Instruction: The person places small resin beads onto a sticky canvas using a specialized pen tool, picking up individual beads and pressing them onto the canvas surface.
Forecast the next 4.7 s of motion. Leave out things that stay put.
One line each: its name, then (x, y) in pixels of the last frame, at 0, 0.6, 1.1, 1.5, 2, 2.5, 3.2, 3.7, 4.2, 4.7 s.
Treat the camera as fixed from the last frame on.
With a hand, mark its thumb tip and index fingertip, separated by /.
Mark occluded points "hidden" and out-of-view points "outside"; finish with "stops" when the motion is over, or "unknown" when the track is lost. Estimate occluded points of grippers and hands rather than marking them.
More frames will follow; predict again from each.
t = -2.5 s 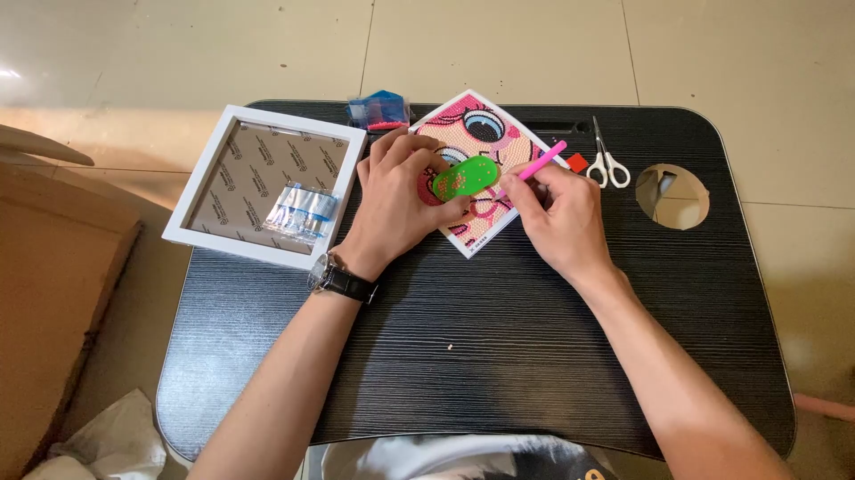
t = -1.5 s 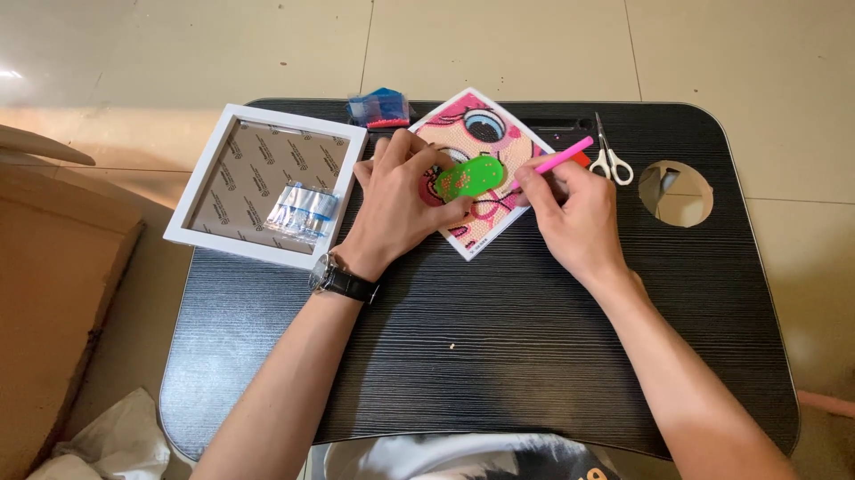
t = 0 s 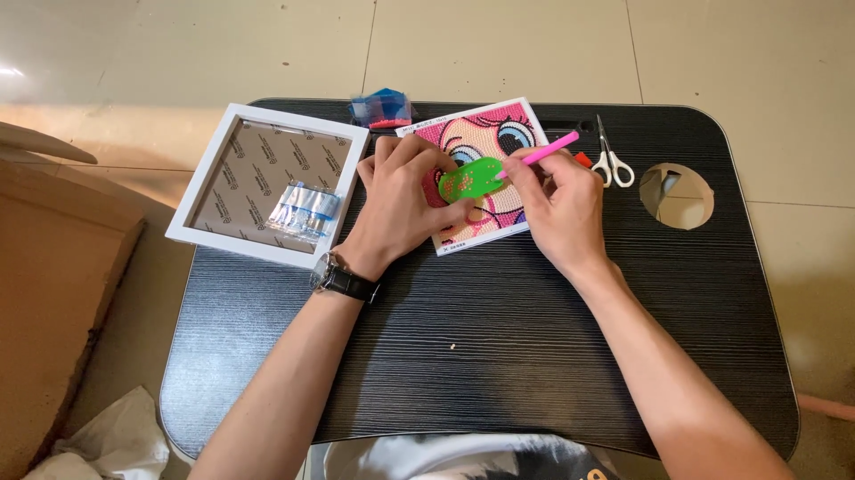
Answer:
pink applicator pen: (540, 153) (540, 153) (532, 157) (550, 155) (528, 169) stops
right hand: (509, 164)/(505, 172) (511, 164)/(508, 170) (503, 167)/(502, 173) (518, 165)/(510, 170) (505, 184)/(495, 190) stops

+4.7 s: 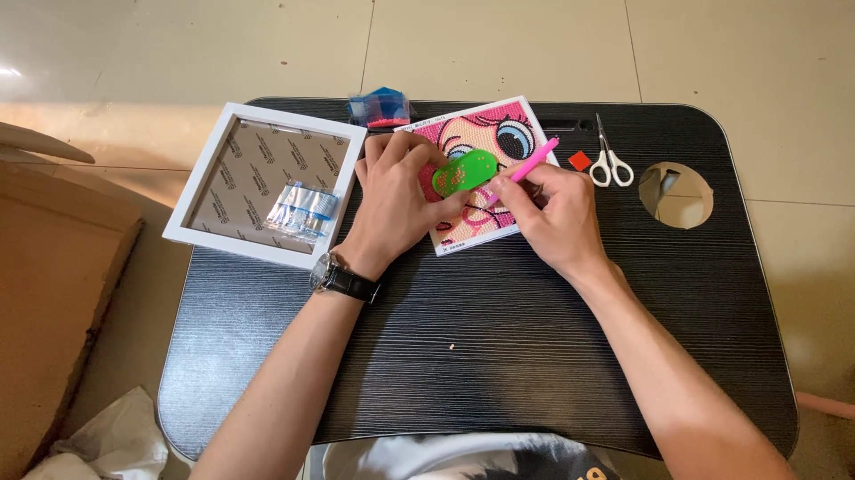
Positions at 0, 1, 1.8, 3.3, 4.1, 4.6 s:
pink applicator pen: (526, 168) (528, 166) (505, 185) (560, 168) (560, 146) (556, 149)
cartoon diamond painting canvas: (480, 173) (480, 173) (480, 173) (489, 176) (507, 172) (513, 172)
right hand: (502, 184)/(494, 188) (504, 186)/(497, 193) (500, 206)/(484, 218) (553, 156)/(523, 199) (535, 146)/(512, 171) (525, 151)/(510, 158)

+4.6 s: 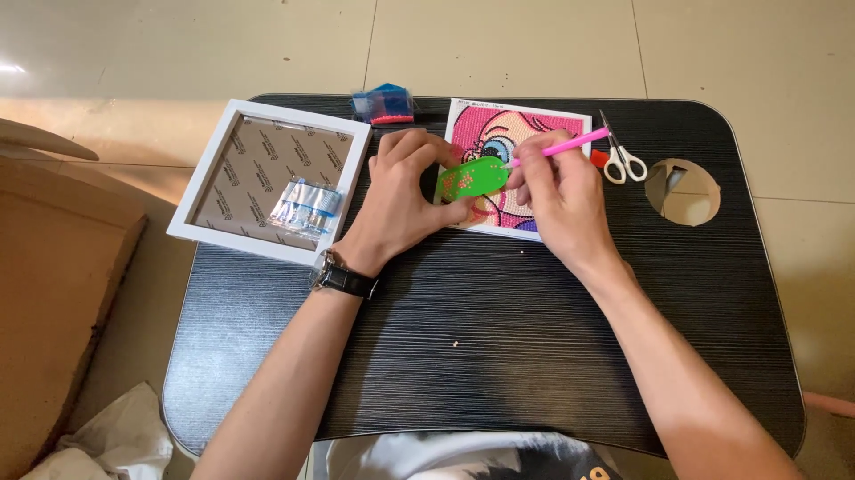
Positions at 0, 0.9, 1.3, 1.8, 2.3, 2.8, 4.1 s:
pink applicator pen: (560, 147) (516, 162) (540, 158) (545, 168) (537, 169) (536, 168) (513, 157)
right hand: (529, 149)/(514, 156) (487, 174)/(483, 177) (505, 169)/(500, 175) (514, 182)/(506, 186) (509, 186)/(500, 191) (507, 185)/(499, 192) (490, 167)/(482, 170)

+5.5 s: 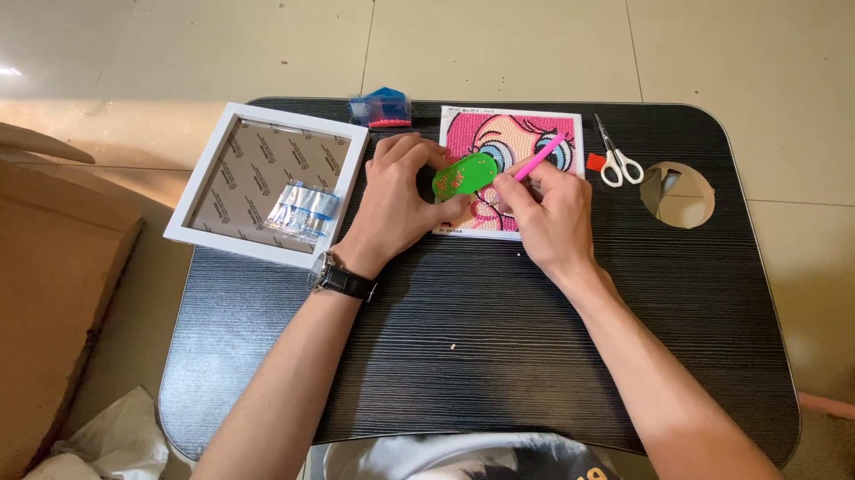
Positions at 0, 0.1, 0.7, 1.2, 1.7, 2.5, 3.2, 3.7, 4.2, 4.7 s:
green plastic bead tray: (465, 176) (465, 176) (465, 177) (465, 176) (464, 176) (470, 194) (467, 180) stops
pink applicator pen: (532, 164) (532, 165) (530, 163) (527, 167) (529, 165) (514, 171) (541, 165) stops
right hand: (501, 181)/(495, 192) (500, 183)/(494, 191) (500, 182)/(494, 191) (498, 180)/(492, 191) (499, 181)/(493, 188) (485, 181)/(476, 189) (510, 173)/(499, 184) stops

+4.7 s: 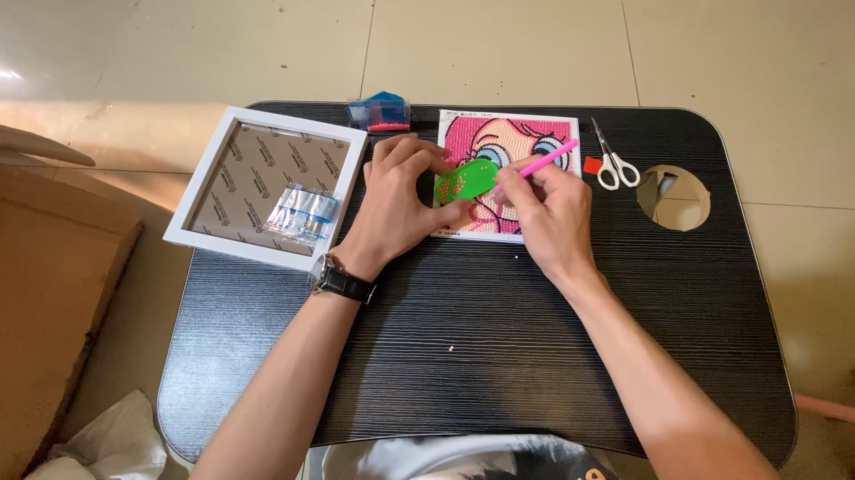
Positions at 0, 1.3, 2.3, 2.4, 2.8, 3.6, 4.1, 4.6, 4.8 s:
pink applicator pen: (538, 165) (542, 163) (525, 170) (522, 171) (528, 169) (520, 168) (543, 160) (524, 167) (522, 170)

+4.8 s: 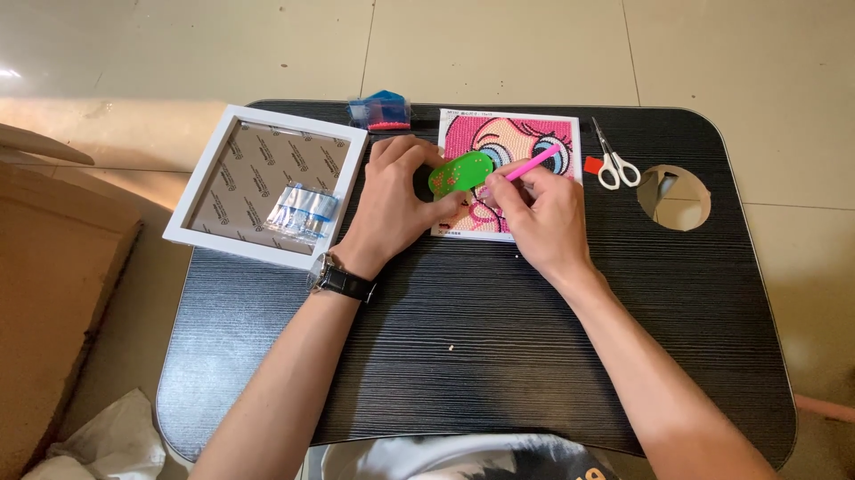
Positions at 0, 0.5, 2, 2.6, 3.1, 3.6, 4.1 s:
pink applicator pen: (522, 169) (521, 170) (524, 166) (516, 172) (517, 172) (542, 170) (547, 164)
cartoon diamond painting canvas: (508, 173) (508, 173) (508, 173) (508, 173) (508, 173) (516, 189) (513, 193)
right hand: (496, 179)/(485, 186) (496, 178)/(484, 185) (498, 177)/(484, 186) (492, 185)/(480, 191) (492, 184)/(480, 191) (512, 180)/(500, 186) (515, 178)/(504, 180)

